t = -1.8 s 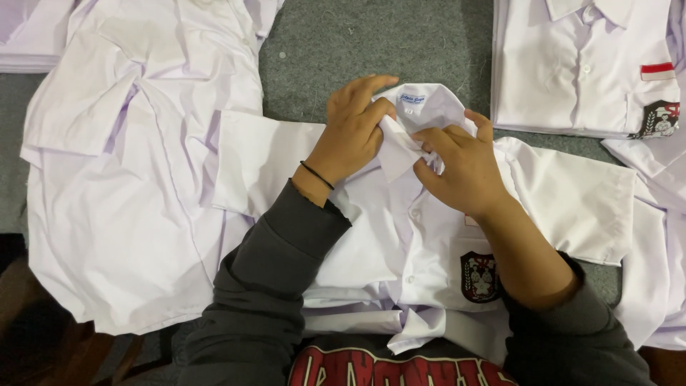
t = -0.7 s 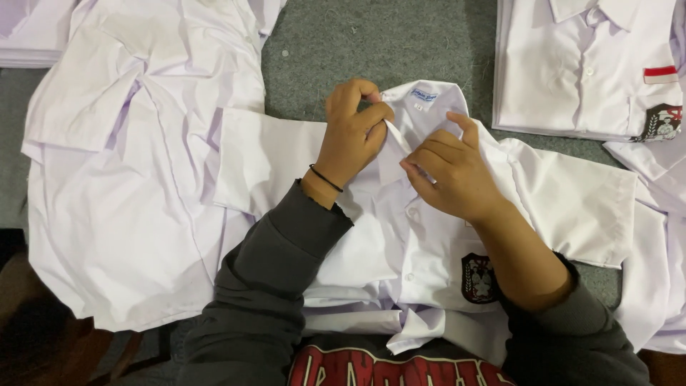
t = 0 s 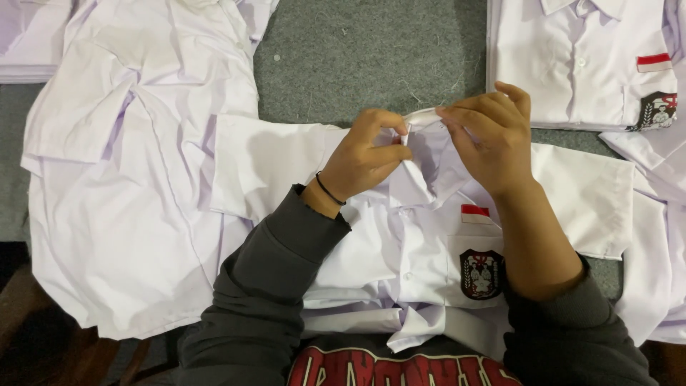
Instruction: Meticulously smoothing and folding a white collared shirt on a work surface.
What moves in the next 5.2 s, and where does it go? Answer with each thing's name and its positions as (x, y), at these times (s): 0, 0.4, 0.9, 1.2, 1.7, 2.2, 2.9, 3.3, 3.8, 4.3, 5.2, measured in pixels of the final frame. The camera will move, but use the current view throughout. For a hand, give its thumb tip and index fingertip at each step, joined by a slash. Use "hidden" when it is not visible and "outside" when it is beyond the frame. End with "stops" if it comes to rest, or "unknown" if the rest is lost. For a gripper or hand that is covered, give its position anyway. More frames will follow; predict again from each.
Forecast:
left hand: (405, 140)/(407, 156) (400, 145)/(404, 167) (404, 132)/(410, 128) (414, 145)/(413, 135) (405, 152)/(410, 155) (400, 160)/(411, 108) (433, 166)/(441, 136) (405, 135)/(414, 128) (402, 137)/(410, 129) (414, 138)/(411, 134) (399, 130)/(404, 131)
right hand: (443, 114)/(441, 114) (451, 107)/(448, 109) (443, 118)/(437, 115) (457, 108)/(437, 114) (448, 140)/(439, 127) (458, 127)/(452, 116) (466, 114)/(452, 112) (422, 131)/(420, 125) (427, 124)/(425, 128) (422, 129)/(418, 130) (430, 127)/(427, 124)

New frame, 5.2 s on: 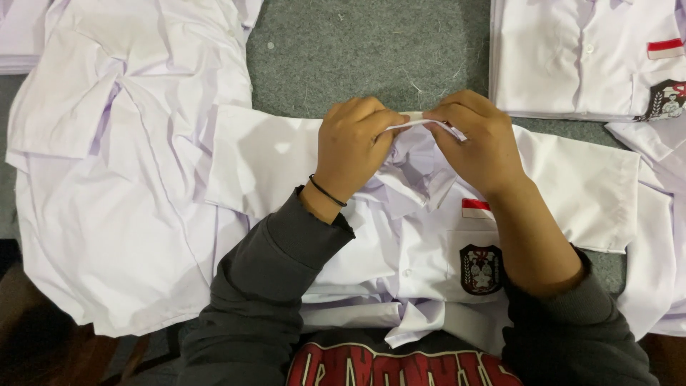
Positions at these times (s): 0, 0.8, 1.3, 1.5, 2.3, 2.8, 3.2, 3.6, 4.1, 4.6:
white short-sleeved collared shirt with flag patch and pocket badge: (409, 231) (408, 231) (407, 232) (407, 232) (407, 232) (409, 232) (410, 227) (408, 219) (401, 201) (403, 202)
left hand: (397, 123)/(403, 124) (397, 123)/(400, 130) (391, 118)/(397, 112) (392, 118)/(398, 109) (395, 132)/(406, 109) (374, 116)/(405, 111) (346, 116)/(354, 90) (308, 121)/(302, 129) (273, 108)/(270, 97) (419, 134)/(406, 128)
right hand: (430, 120)/(427, 116) (428, 123)/(426, 119) (437, 117)/(432, 110) (432, 121)/(432, 115) (426, 124)/(420, 111) (456, 111)/(437, 106) (479, 110)/(466, 100) (515, 115)/(513, 119) (493, 102)/(510, 100) (426, 128)/(420, 120)

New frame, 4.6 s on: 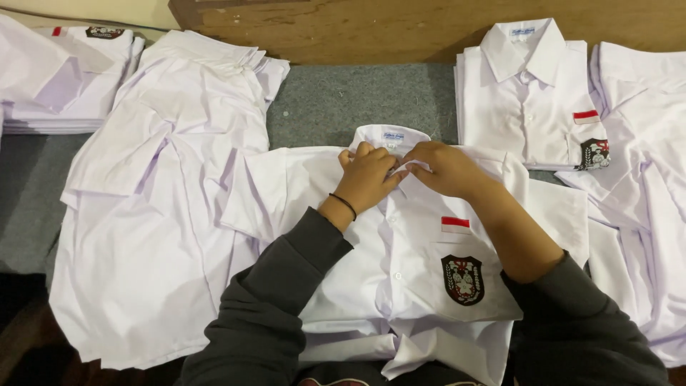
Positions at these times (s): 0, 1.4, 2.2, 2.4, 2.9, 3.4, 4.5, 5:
left hand: (404, 174)/(394, 171) (394, 175)/(388, 180) (391, 172)/(389, 175) (393, 170)/(387, 180) (390, 171)/(384, 184) (388, 170)/(388, 169) (376, 163)/(379, 163) (379, 162)/(376, 166)
right hand: (409, 169)/(404, 163) (401, 165)/(393, 168) (401, 173)/(398, 179) (398, 171)/(396, 174) (414, 144)/(407, 144) (416, 141)/(421, 141) (385, 171)/(387, 166) (387, 173)/(388, 170)

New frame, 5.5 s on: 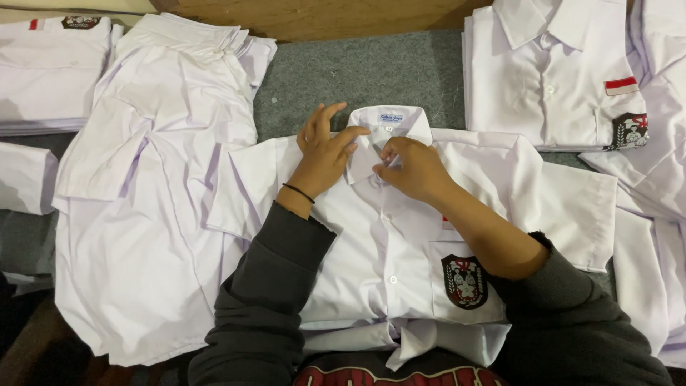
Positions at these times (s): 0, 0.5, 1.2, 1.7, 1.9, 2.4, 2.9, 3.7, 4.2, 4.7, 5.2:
left hand: (354, 144)/(366, 133) (365, 145)/(364, 145) (375, 144)/(365, 151) (375, 139)/(361, 148) (369, 146)/(361, 152) (377, 143)/(358, 137) (365, 130)/(356, 129) (377, 117)/(351, 123) (359, 122)/(350, 134) (358, 119)/(348, 126) (362, 121)/(362, 98)
right hand: (379, 168)/(382, 160) (374, 172)/(383, 164) (386, 163)/(385, 162) (383, 166)/(381, 159) (383, 169)/(383, 162) (384, 170)/(384, 162) (385, 169)/(386, 163) (382, 162)/(384, 163) (424, 121)/(412, 113) (413, 124)/(417, 123) (416, 118)/(426, 122)

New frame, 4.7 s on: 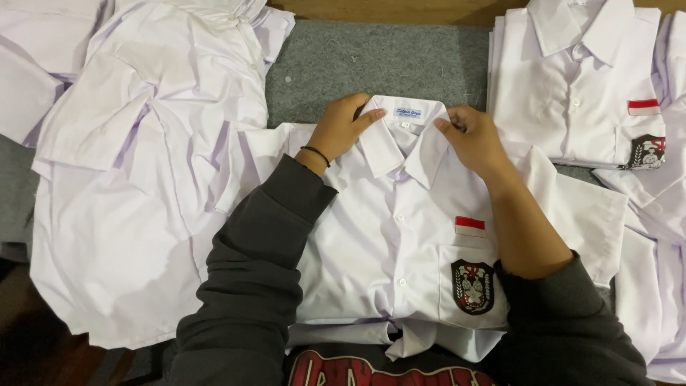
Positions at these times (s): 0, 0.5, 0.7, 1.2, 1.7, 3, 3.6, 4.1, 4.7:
left hand: (383, 109)/(370, 116) (387, 112)/(390, 88) (430, 174)/(432, 134) (433, 204)/(425, 159) (431, 202)/(420, 159) (380, 119)/(386, 111) (379, 115)/(373, 86) (408, 149)/(394, 106) (398, 132)/(379, 98)
right hand: (438, 121)/(440, 121) (439, 115)/(448, 121) (435, 117)/(450, 119) (437, 113)/(448, 109) (426, 153)/(413, 136) (407, 155)/(398, 124) (396, 172)/(381, 145) (395, 172)/(392, 143) (422, 136)/(427, 106)

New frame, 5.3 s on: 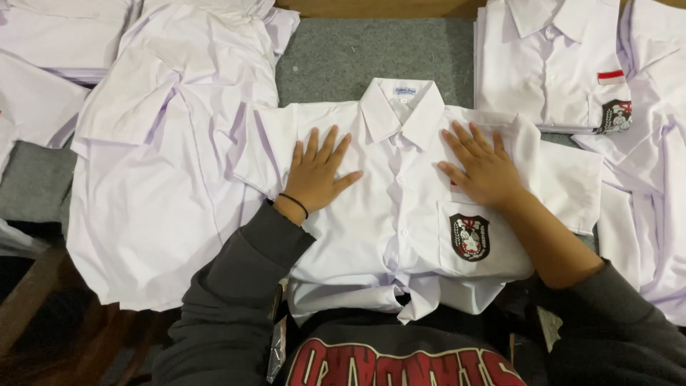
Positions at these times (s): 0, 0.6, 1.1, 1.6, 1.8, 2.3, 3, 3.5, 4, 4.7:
white short-sleeved collared shirt with flag patch and pocket badge: (400, 190) (404, 192) (394, 197) (359, 200) (360, 199) (355, 199) stops
left hand: (360, 173)/(347, 137) (298, 133)/(289, 103) (244, 124)/(235, 122) (238, 148)/(224, 119) (359, 197)/(362, 169) (390, 238)/(392, 198) (388, 233)/(390, 192) (387, 233)/(391, 196) (360, 119)/(361, 119) (372, 109)/(371, 105)
right hand: (442, 165)/(444, 132) (559, 162)/(558, 132) (568, 149)/(575, 147) (532, 122)/(533, 108) (473, 135)/(469, 120) (441, 124)/(440, 101) (445, 107)/(447, 81) (427, 125)/(428, 100) (336, 216)/(310, 203) (315, 331)/(271, 334)

